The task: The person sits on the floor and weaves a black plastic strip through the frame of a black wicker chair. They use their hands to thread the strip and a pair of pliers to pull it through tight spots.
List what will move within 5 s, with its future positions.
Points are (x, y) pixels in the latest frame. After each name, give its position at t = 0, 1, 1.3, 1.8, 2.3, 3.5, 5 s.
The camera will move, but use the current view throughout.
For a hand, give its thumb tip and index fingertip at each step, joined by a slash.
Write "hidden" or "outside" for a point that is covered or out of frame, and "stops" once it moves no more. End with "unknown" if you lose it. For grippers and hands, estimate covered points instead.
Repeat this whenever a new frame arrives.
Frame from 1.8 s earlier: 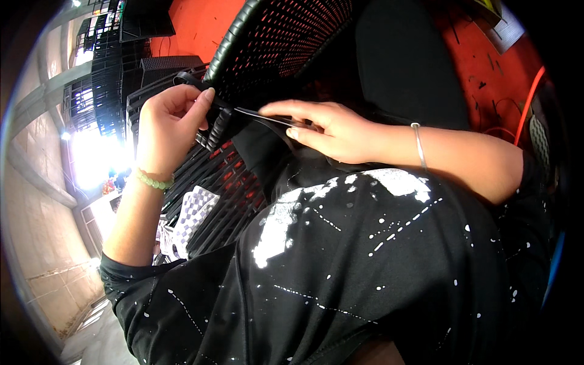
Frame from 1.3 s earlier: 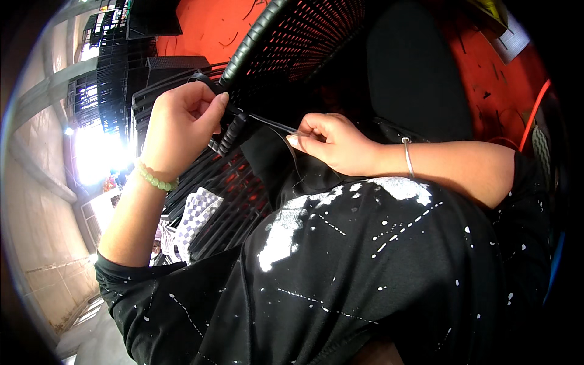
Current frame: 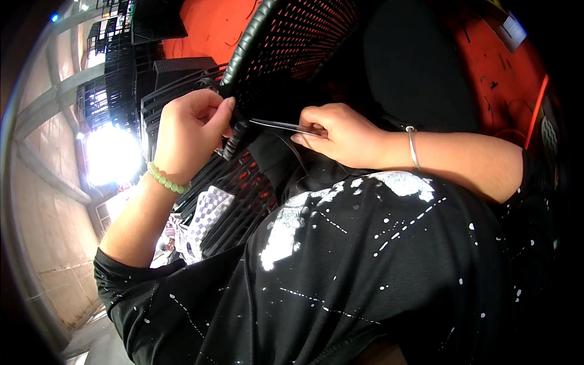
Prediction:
pointed metal weaving tool: (288, 127) (286, 125) (287, 124) (281, 122) (281, 125) (276, 128) (303, 130)
black plastic strip: (214, 87) (212, 83) (209, 72) (209, 69) (213, 77) (216, 71) (207, 105)
left hand: (233, 102)/(227, 116) (228, 98)/(220, 110) (200, 72)/(206, 79) (197, 67)/(205, 73) (230, 95)/(221, 102) (232, 92)/(221, 101) (228, 114)/(223, 120)
right hand: (297, 140)/(309, 138) (301, 134)/(323, 151) (300, 135)/(333, 157) (291, 134)/(328, 157) (287, 138)/(323, 161) (280, 138)/(315, 161) (320, 148)/(357, 162)

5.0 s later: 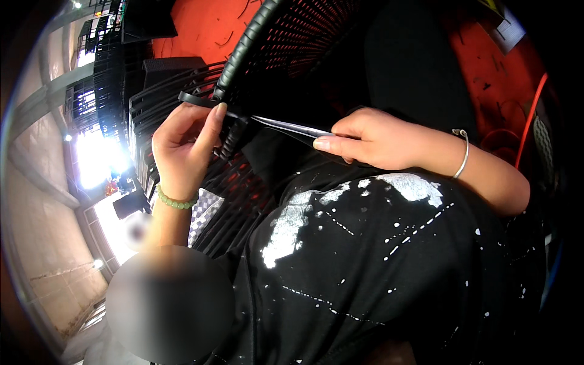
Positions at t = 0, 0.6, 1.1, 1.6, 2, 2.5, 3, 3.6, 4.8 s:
pointed metal weaving tool: (299, 130) (306, 131) (296, 140) (306, 133) (315, 118) (326, 114) (309, 70) hidden hidden
black plastic strip: (202, 101) (206, 97) (204, 119) (222, 120) (241, 108) (242, 100) (211, 88) (211, 88) (232, 86)
left hand: (222, 112)/(217, 118) (224, 109)/(219, 126) (212, 122)/(217, 135) (224, 126)/(219, 145) (243, 114)/(227, 128) (237, 111)/(220, 117) (244, 156)/(243, 160) (269, 161)/(276, 161) (192, 98)/(193, 81)
right hand: (316, 148)/(353, 162) (327, 157)/(362, 151) (308, 159)/(333, 157) (319, 152)/(343, 149) (325, 142)/(350, 143) (329, 139)/(358, 137) (334, 111)/(347, 117) unknown

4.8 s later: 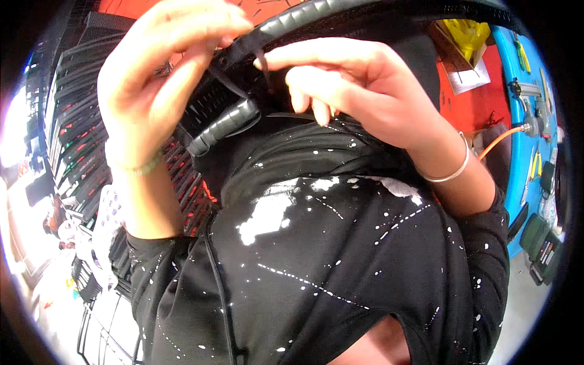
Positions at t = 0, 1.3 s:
black plastic strip: (254, 47) (240, 10)
black wicker chair panel: (324, 26) (344, 20)
left hand: (204, 41)/(223, 21) (246, 141)/(230, 116)
right hand: (305, 76)/(270, 68) (284, 86)/(270, 69)

